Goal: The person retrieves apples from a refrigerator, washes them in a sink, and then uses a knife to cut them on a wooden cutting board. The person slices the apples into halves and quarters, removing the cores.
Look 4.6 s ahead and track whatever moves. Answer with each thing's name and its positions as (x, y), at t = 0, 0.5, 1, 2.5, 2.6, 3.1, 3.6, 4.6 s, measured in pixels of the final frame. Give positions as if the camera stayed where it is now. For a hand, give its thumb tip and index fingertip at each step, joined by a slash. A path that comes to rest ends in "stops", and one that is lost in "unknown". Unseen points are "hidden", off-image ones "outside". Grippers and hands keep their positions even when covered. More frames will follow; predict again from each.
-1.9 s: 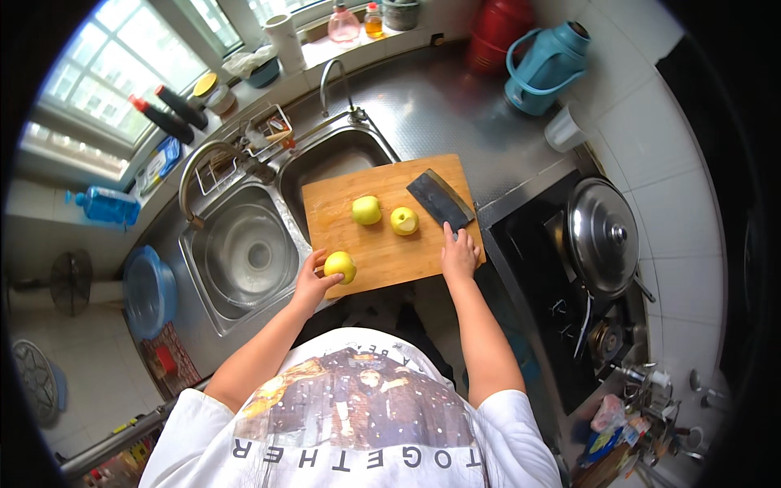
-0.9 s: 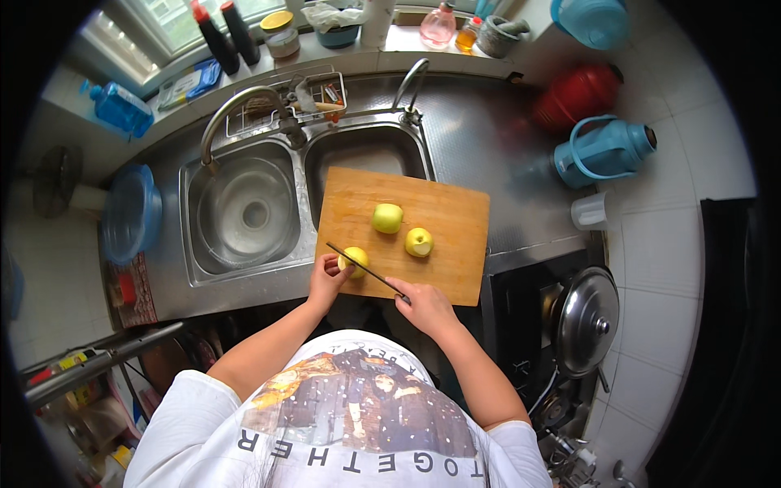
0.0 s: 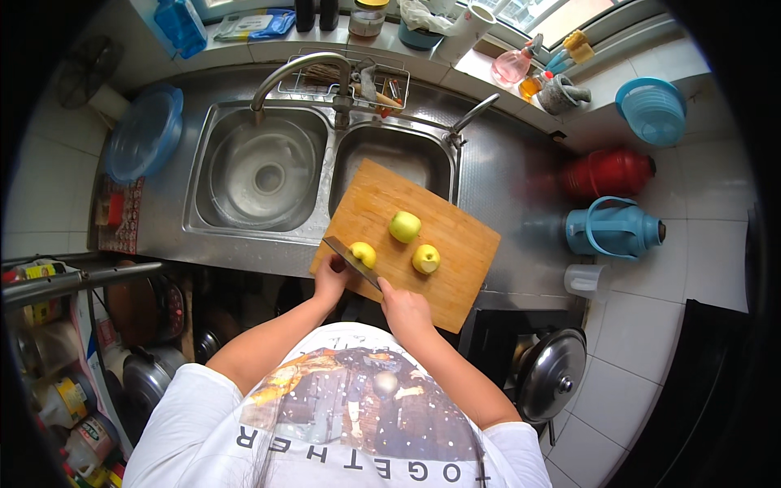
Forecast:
cleaver with wooden handle: (355, 264) (369, 252) (464, 254) (462, 262) stops
yellow apple with dark core: (361, 256) (361, 250) (364, 251) (398, 240) (401, 241) (417, 252) (423, 263) (427, 278)
yellow apple half: hidden hidden hidden (359, 236) (360, 236) (359, 245) (354, 249) (338, 241)
left hand: (354, 263)/(346, 257) (357, 254)/(345, 249) (365, 260)/(355, 249) (351, 226)/(374, 217) (348, 226)/(375, 214) (329, 236)/(377, 220) (326, 231)/(371, 227) (331, 226)/(331, 219)
right hand: (388, 301)/(383, 283) (390, 281)/(383, 267) (455, 291)/(465, 273) (428, 228)/(400, 217) (433, 229)/(406, 216) (459, 245)/(425, 221) (466, 263)/(433, 232) (457, 295)/(449, 264)

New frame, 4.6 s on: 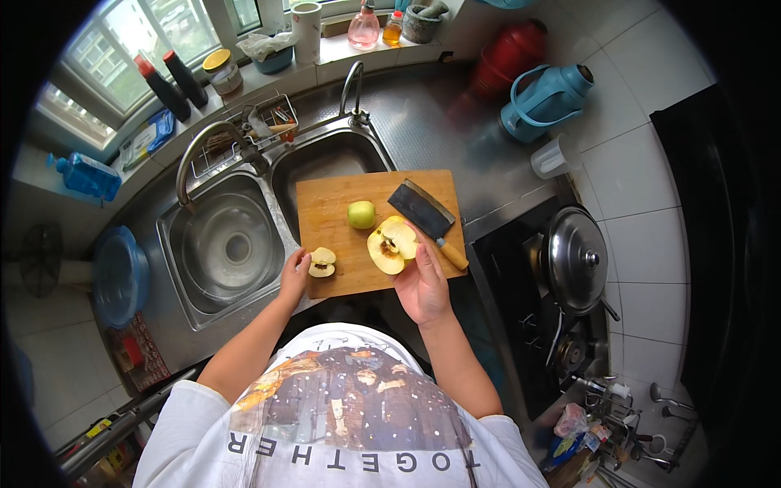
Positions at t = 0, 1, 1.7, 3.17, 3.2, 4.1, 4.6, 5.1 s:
cleaver with wooden handle: (425, 212) (425, 212) (421, 212) (377, 266) (377, 266) (380, 250) (381, 249) (394, 233)
green-yellow whole apple: (361, 215) (361, 215) (361, 215) (361, 215) (361, 215) (361, 215) (361, 215) (378, 175)
yellow apple with dark core: (393, 245) (370, 246) (371, 258) (374, 256) (374, 257) (370, 260) (372, 260) (361, 261)
left hand: (307, 255)/(304, 249) (346, 247)/(363, 246) (361, 265)/(361, 259) (361, 269)/(365, 268) (361, 269)/(365, 268) (359, 267)/(358, 266) (368, 266)/(360, 264) (356, 272)/(343, 264)
right hand: (425, 243)/(405, 222) (402, 235)/(387, 232) (443, 252)/(436, 231) (416, 284)/(417, 283) (416, 284)/(417, 284) (408, 268)/(408, 266) (407, 268)/(407, 264) (416, 260)/(421, 263)

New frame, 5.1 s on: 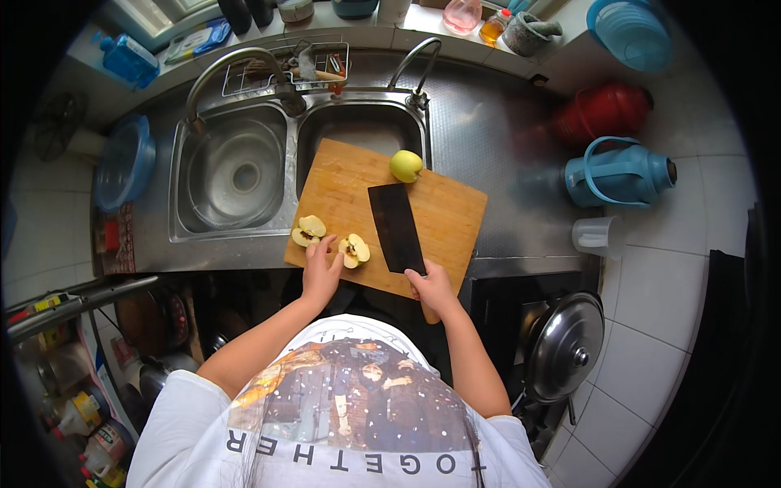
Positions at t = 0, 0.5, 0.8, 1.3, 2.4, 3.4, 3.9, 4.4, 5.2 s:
cleaver with wooden handle: (397, 232) (396, 241) (400, 244) (461, 213) (456, 224) stops
green-yellow whole apple: (406, 166) (380, 139) (380, 139) (380, 139) (380, 139) (380, 139) (380, 139) (329, 149) (473, 157)
thin apple wedge: hidden hidden hidden (355, 228) (393, 216) hidden hidden (423, 230) (423, 230)
left hand: (342, 254)/(334, 239) (358, 229)/(379, 231) (366, 231)/(383, 234) (341, 223)/(356, 220) (370, 195)/(377, 195) (312, 206)/(308, 204) (302, 220)/(300, 216) (301, 219)/(299, 216) (296, 199)/(293, 186)
right hand: (406, 271)/(410, 275) (405, 282)/(410, 285) (411, 283)/(417, 286) (457, 260)/(467, 236) (391, 218)/(398, 204) (381, 160)/(382, 157) (357, 191)/(351, 180) (354, 193)/(343, 176) (486, 160)/(485, 161)

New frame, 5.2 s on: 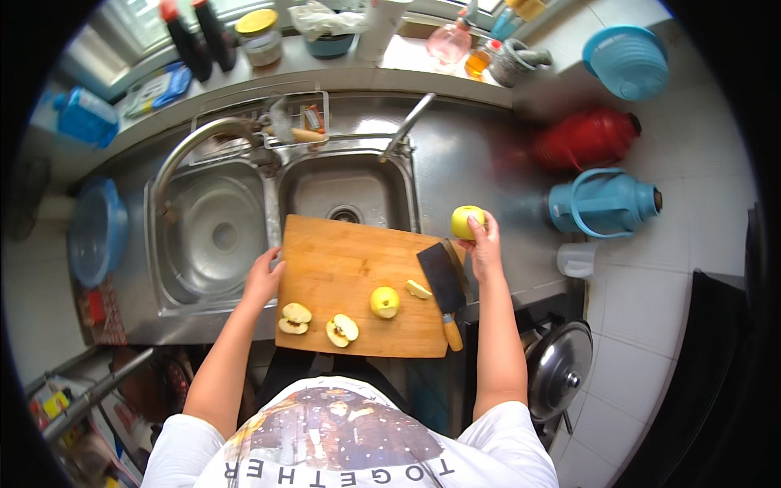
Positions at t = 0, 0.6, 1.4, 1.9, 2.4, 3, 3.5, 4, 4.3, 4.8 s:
cleaver with wooden handle: (444, 281) (444, 281) (444, 281) (444, 281) (444, 281) (444, 281) (444, 281) (444, 281) (448, 283) (407, 324)
green-yellow whole apple: (467, 222) (232, 256) (229, 263) (196, 244) (276, 241) (498, 262) (499, 268) (503, 276) stops
left hand: (283, 262)/(278, 248) (225, 257)/(230, 254) (233, 252)/(227, 252) (200, 237)/(191, 224) (266, 210)/(277, 202) (309, 271)/(308, 258) (332, 308)/(326, 293) (328, 343)/(313, 326) (339, 339)/(314, 309) (342, 338)/(322, 308)
right hand: (476, 214)/(474, 209) (263, 267)/(262, 238) (338, 284)/(338, 276) (332, 283)/(332, 270) (265, 256)/(271, 204) (491, 255)/(510, 246) (498, 260)/(516, 255) (436, 319)/(443, 300) (448, 320)/(455, 298) (418, 354)/(421, 346)

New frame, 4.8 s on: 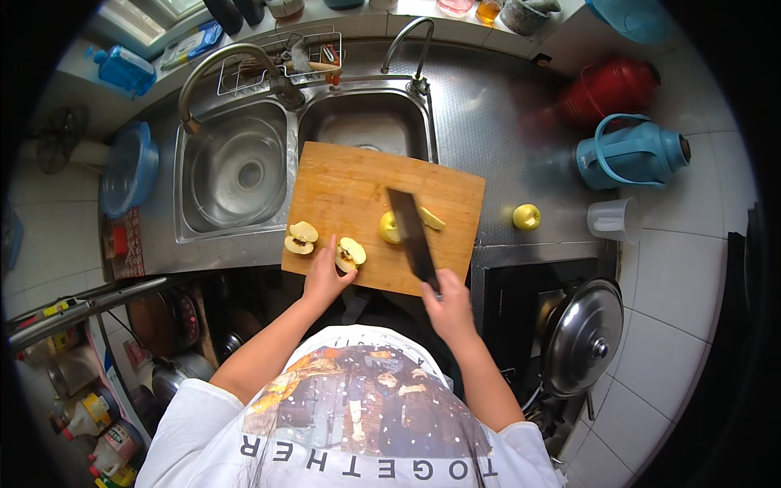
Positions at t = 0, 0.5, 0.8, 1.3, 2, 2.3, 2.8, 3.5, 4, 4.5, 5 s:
cleaver with wooden handle: (414, 242) (369, 253) (364, 258) (359, 260) (349, 247) (368, 247) (378, 243) (458, 234) (466, 225) stops
yellow apple with dark core: (350, 254) (348, 254) (349, 255) (350, 256) (349, 253) (347, 257) (345, 257) (351, 256) (369, 252) (364, 267) (362, 258)
left hand: (353, 271)/(334, 237) (352, 270)/(334, 243) (352, 272)/(334, 245) (352, 273)/(335, 247) (351, 271)/(335, 246) (351, 273)/(335, 245) (350, 273)/(334, 245) (352, 277)/(340, 245) (352, 288)/(342, 228) (343, 309)/(335, 228) (339, 297)/(335, 226)
right hand: (427, 284)/(431, 276) (391, 290)/(394, 288) (390, 295)/(392, 293) (389, 298)/(393, 300) (379, 284)/(381, 287) (384, 281)/(386, 279) (397, 285)/(397, 278) (455, 273)/(464, 257) (457, 268)/(472, 245) (454, 268)/(469, 243) (447, 255)/(456, 236)

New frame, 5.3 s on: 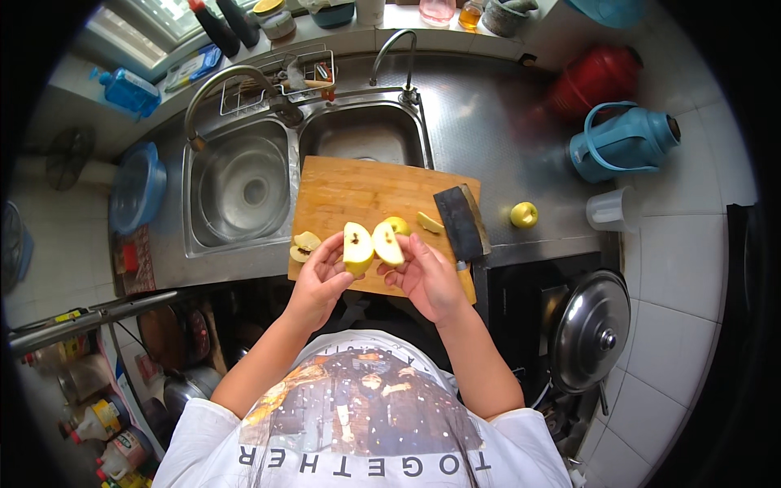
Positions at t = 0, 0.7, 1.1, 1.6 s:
yellow apple with dark core: (370, 246) (331, 245) (320, 244) (330, 262)
left hand: (350, 272)/(346, 231) (319, 248)/(324, 244) (305, 246)/(319, 257) (323, 259)/(338, 243)
right hand: (417, 236)/(388, 234) (347, 236)/(342, 230) (325, 249)/(334, 232) (332, 274)/(345, 243)

